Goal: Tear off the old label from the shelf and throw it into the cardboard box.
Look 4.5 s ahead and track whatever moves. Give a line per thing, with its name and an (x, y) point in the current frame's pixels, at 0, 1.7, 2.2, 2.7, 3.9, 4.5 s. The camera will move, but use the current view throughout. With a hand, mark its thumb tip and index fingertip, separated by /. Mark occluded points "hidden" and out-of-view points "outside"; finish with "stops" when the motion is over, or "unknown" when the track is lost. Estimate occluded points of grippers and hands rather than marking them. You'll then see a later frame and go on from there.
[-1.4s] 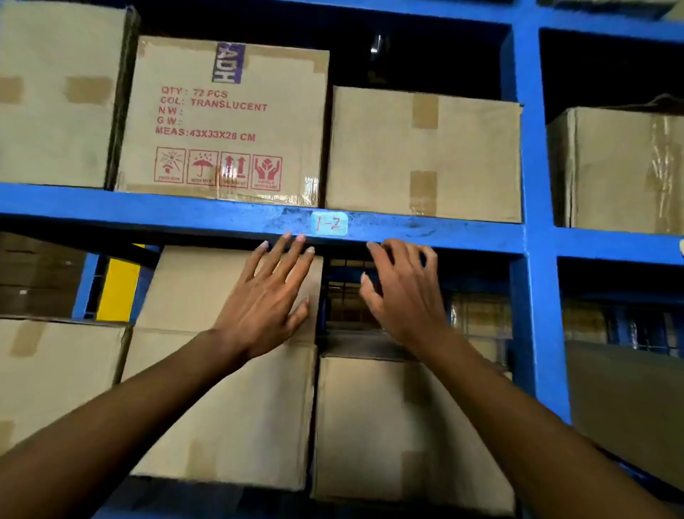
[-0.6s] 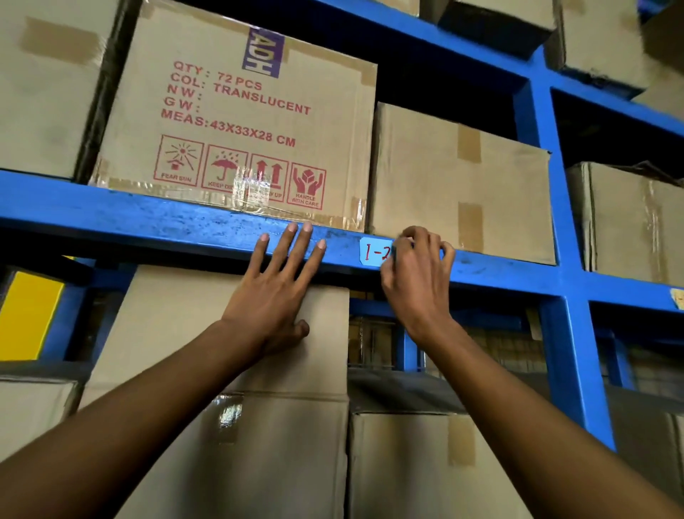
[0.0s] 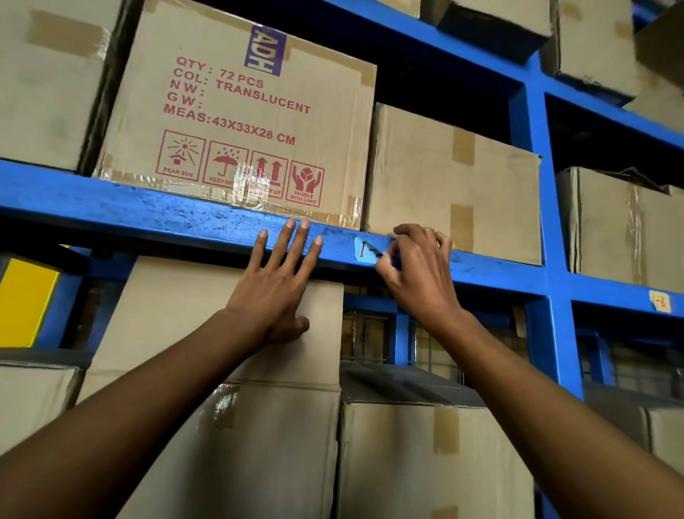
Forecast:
light blue 1-2 label: (369, 250) outside outside outside stops
left hand: (312, 312)/(319, 230) outside outside outside outside outside
right hand: (385, 253)/(390, 252) outside outside unknown

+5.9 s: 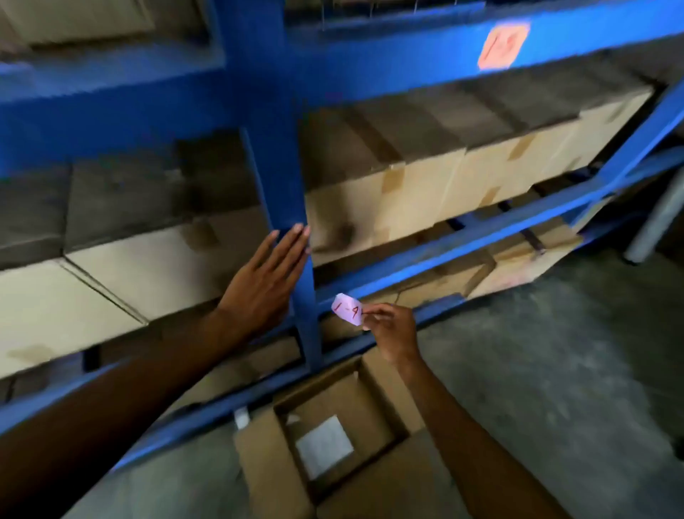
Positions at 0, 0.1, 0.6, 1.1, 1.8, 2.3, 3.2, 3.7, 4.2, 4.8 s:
purple 1-4 label: (347, 309) (348, 335) (353, 398) (335, 462) stops
left hand: (277, 300)/(298, 241) (282, 299)/(306, 243) (294, 299)/(318, 251) (308, 312)/(313, 267) unknown
right hand: (366, 326)/(361, 320) (363, 345)/(359, 344) (352, 388)/(360, 394) (375, 380)/(374, 382) outside unknown

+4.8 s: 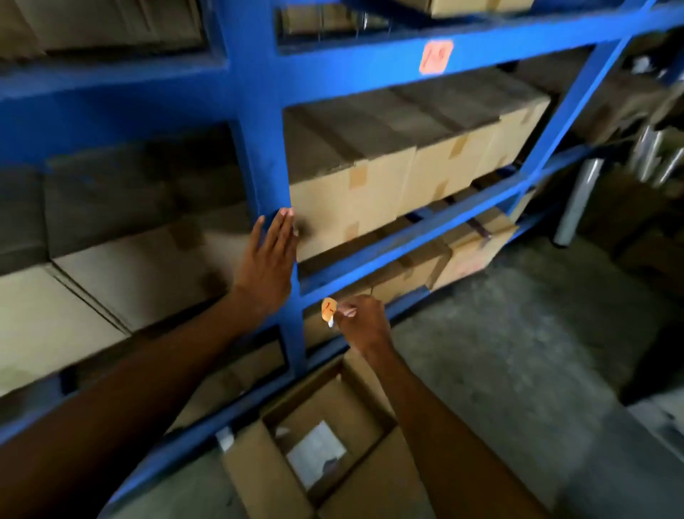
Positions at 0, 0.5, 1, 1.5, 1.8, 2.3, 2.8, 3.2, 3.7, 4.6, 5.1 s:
pale orange 1-3 label: (328, 310) (288, 415) outside outside outside outside outside outside outside outside hidden
salmon pink 1-5 label: (435, 57) (435, 57) (435, 57) (435, 57) (435, 57) (430, 56) (433, 49) (361, 162) (336, 336) (309, 439) (309, 439)
left hand: (287, 265)/(293, 222) (289, 292)/(304, 240) (293, 293)/(303, 237) (346, 184)/(361, 118) (352, 122)/(374, 43) (346, 139)/(367, 44) (330, 158)/(354, 72) (254, 246)/(266, 184) (279, 298)/(284, 244) (285, 306)/(292, 249) (307, 308)/(308, 252)
right hand: (333, 316)/(337, 322) (344, 366)/(349, 372) (355, 354)/(356, 357) (410, 190)/(405, 191) (468, 65)/(470, 57) (452, 42)/(453, 50) (443, 29)/(452, 53) (375, 163)/(382, 175) (340, 345)/(344, 354) (345, 374)/(344, 384) (358, 316)/(367, 301)

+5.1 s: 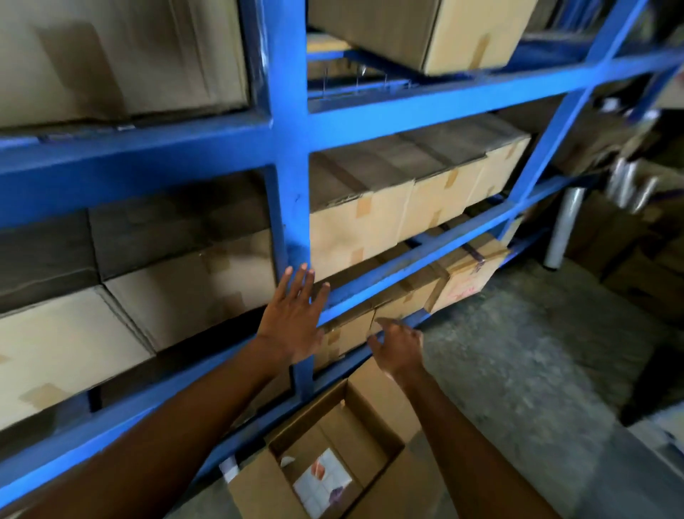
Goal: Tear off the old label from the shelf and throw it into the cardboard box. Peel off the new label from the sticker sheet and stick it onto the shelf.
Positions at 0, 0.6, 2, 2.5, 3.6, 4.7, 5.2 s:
multicolored sticker sheet: hidden outside outside (553, 315) hidden hidden hidden
lime green 1-2 label: hidden outside outside (511, 230) hidden hidden hidden
blue 1-4 label: hidden outside outside (502, 279) hidden hidden hidden
teal 1-3 label: hidden outside outside (632, 240) hidden hidden hidden
left hand: (327, 324)/(327, 274) outside outside (502, 271)/(499, 240) unknown
right hand: (370, 332)/(376, 319) outside outside (536, 261)/(551, 231) unknown

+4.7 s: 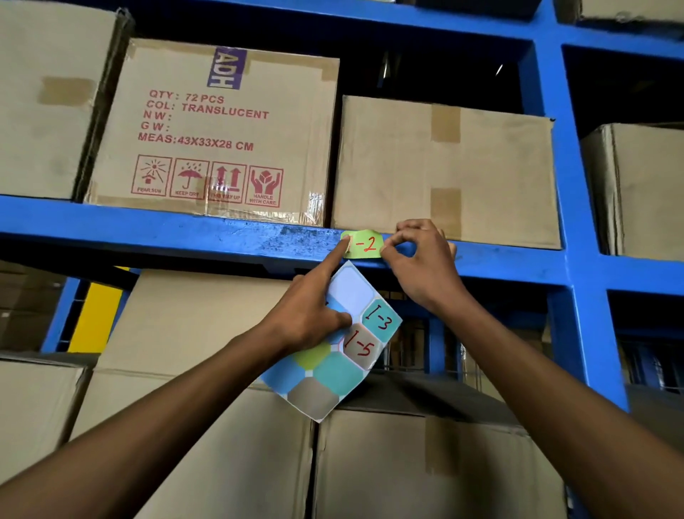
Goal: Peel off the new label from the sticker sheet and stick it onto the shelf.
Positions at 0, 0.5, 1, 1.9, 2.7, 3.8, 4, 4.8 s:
multicolored sticker sheet: (331, 345) (327, 347) (324, 348) (308, 332) (349, 395) outside outside outside
blue 1-4 label: hidden hidden hidden hidden (335, 368) outside outside outside
teal 1-3 label: (381, 319) (370, 329) (367, 330) (354, 317) (381, 341) outside outside hidden
left hand: (350, 317)/(346, 230) (349, 318)/(346, 236) (349, 321)/(347, 238) (336, 300)/(346, 221) (344, 349)/(328, 293) outside outside outside
right hand: (383, 243)/(382, 251) (385, 248)/(382, 253) (391, 245)/(392, 252) (389, 273)/(377, 235) (408, 343)/(399, 338) outside outside outside

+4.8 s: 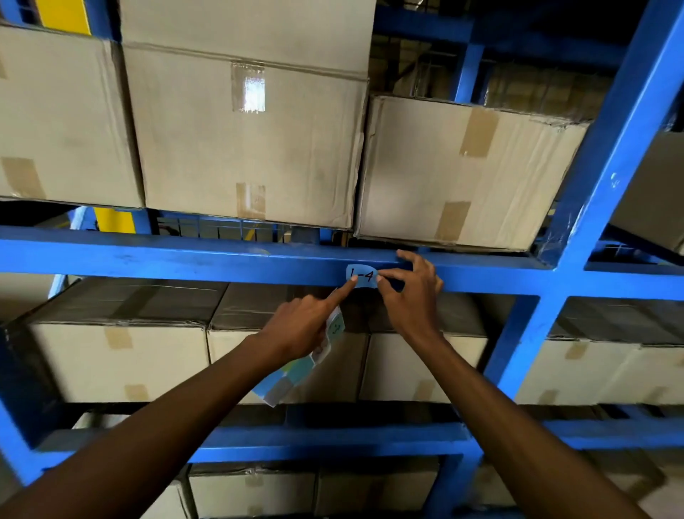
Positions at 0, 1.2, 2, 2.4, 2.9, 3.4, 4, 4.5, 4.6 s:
multicolored sticker sheet: (302, 364) (274, 371) (248, 392) (380, 359) (560, 315) outside outside outside outside
teal 1-3 label: hidden hidden hidden (415, 329) (598, 271) outside outside outside outside
left hand: (328, 325)/(352, 267) (320, 310)/(345, 257) (311, 319)/(346, 273) (383, 318)/(385, 261) (541, 272)/(546, 216) outside outside outside outside
right hand: (380, 274)/(378, 269) (384, 266)/(390, 266) (418, 312)/(385, 271) (460, 297)/(449, 273) (617, 276)/(597, 262) outside outside outside outside

